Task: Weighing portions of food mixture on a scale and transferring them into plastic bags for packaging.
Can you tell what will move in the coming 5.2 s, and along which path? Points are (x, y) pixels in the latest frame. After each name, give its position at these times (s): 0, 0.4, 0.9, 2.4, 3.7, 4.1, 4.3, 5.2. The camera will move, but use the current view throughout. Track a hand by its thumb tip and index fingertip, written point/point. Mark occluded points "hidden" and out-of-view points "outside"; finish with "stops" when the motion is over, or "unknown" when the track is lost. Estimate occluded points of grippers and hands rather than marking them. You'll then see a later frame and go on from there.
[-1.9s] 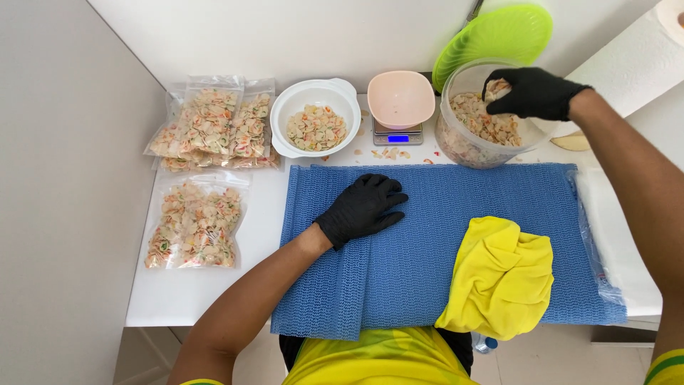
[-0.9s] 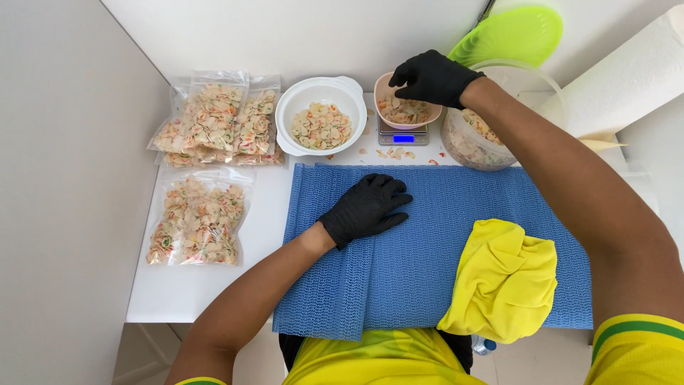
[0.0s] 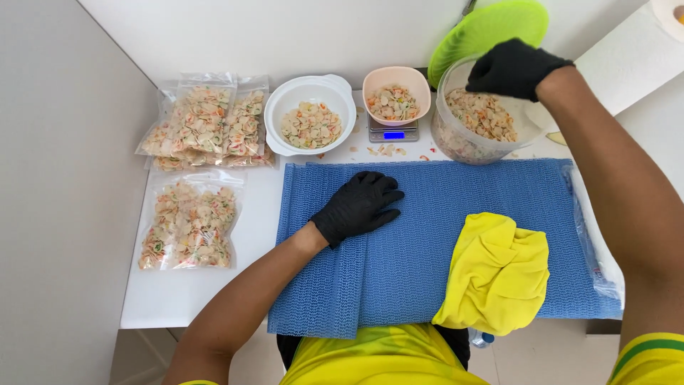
right hand: (462, 88)/(470, 83) (450, 129)/(444, 105) (453, 122)/(449, 105) (392, 93)/(392, 76) (464, 110)/(466, 102) (481, 97)/(479, 89) (484, 79)/(485, 71) (481, 21)/(487, 18)

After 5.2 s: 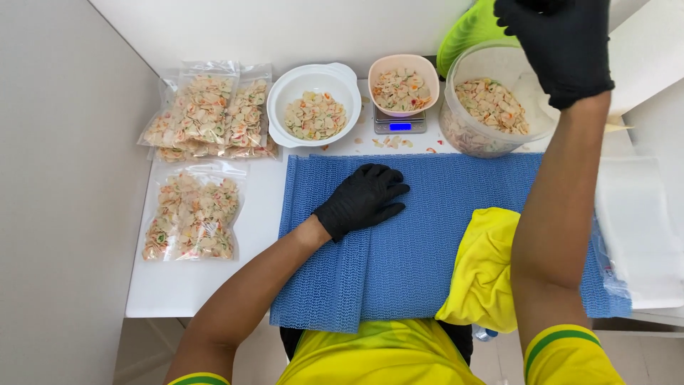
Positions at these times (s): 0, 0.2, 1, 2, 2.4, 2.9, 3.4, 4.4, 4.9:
right hand: (498, 6)/(505, 2) (528, 5)/(528, 9) (504, 12)/(510, 17) (310, 118)/(309, 115) (339, 70)/(333, 66) (391, 54)/(390, 49) (396, 49)/(397, 46) (405, 21)/(418, 14) (369, 61)/(366, 52)

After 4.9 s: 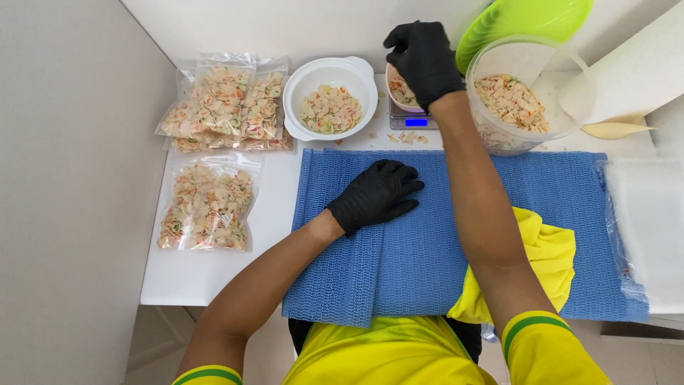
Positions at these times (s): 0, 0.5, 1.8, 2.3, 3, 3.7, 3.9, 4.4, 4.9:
small pink bowl: (404, 86) (404, 86) (453, 117) (436, 168) (433, 176) stops
empty clear zip bag: hidden hidden hidden hidden hidden (658, 187) (664, 133) (429, 77) (445, 57)
left hand: (418, 203)/(422, 185) (418, 202)/(420, 185) (393, 172)/(390, 145) (378, 184)/(378, 166) (379, 185)/(378, 167) (382, 186)/(380, 164) (391, 182)/(392, 160) (363, 80)/(383, 77) (388, 87)/(394, 76)
right hand: (388, 56)/(385, 47) (418, 17)/(418, 18) (448, 146)/(451, 148) (439, 207)/(436, 199) (456, 199)/(459, 175) outside/(679, 212) outside/(682, 175) (470, 41)/(471, 50) (391, 82)/(428, 54)

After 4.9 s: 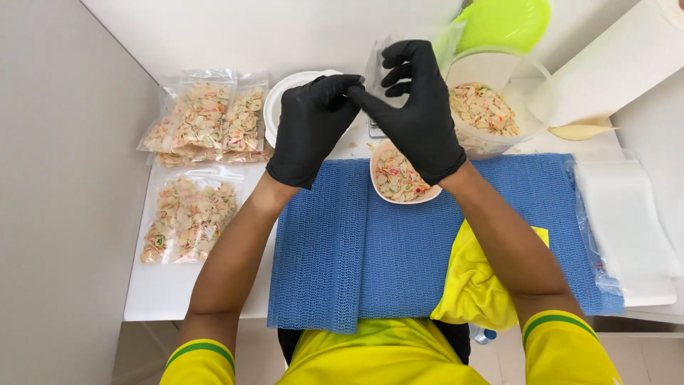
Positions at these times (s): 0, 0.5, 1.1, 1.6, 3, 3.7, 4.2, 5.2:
empty clear zip bag: (406, 62) (392, 67) (352, 58) (359, 51) (312, 88) (314, 133) (335, 187) (338, 180)
left hand: (356, 92)/(361, 81) (327, 81)/(327, 97) (329, 82)/(328, 87) (342, 64)/(320, 35) (221, 36)/(189, 1) (356, 154)/(342, 85) (359, 141)/(355, 99) (367, 198)/(358, 142)
right hand: (357, 87)/(389, 59) (359, 124)/(352, 114) (368, 98)/(352, 82) (383, 82)/(376, 77) (334, 142)/(325, 103) (388, 118)/(382, 99) (391, 165)/(389, 149) (394, 172)/(397, 167)

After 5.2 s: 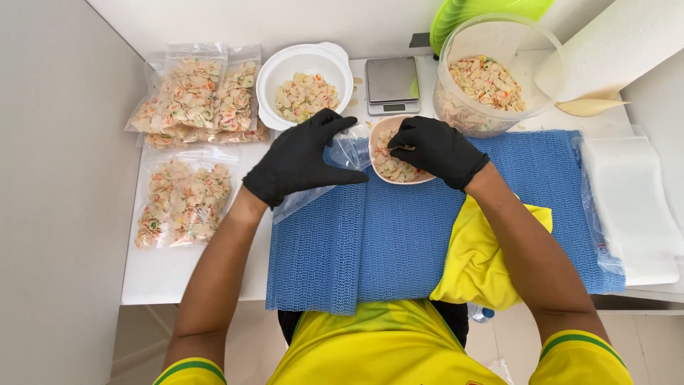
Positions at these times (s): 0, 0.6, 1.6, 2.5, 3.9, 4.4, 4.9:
empty clear zip bag: (333, 163) (343, 164) (345, 161) stops
right hand: (392, 153)/(395, 148) (393, 129)/(393, 119) (378, 133)/(380, 124) (399, 152)/(400, 149) (398, 148)/(397, 140) (398, 147)/(397, 137) (404, 146)/(407, 141)

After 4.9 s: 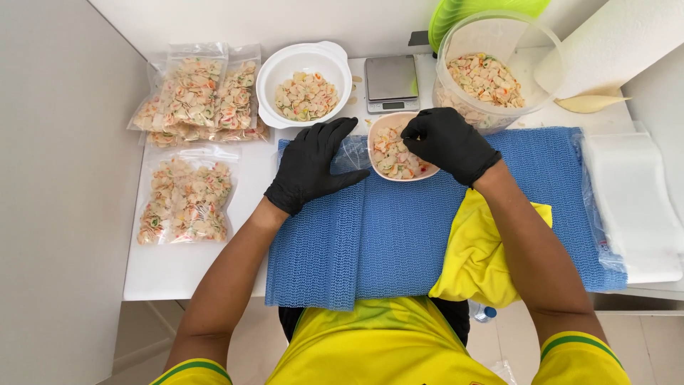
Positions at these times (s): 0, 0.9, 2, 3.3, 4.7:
empty clear zip bag: (346, 156) (326, 148) (347, 159) stops
left hand: (367, 174)/(356, 119) (353, 157)/(325, 100) (368, 176)/(359, 121) stops
right hand: (404, 143)/(407, 138) (400, 153)/(401, 142) (380, 127)/(382, 113) (393, 153)/(391, 139) (405, 143)/(409, 136)

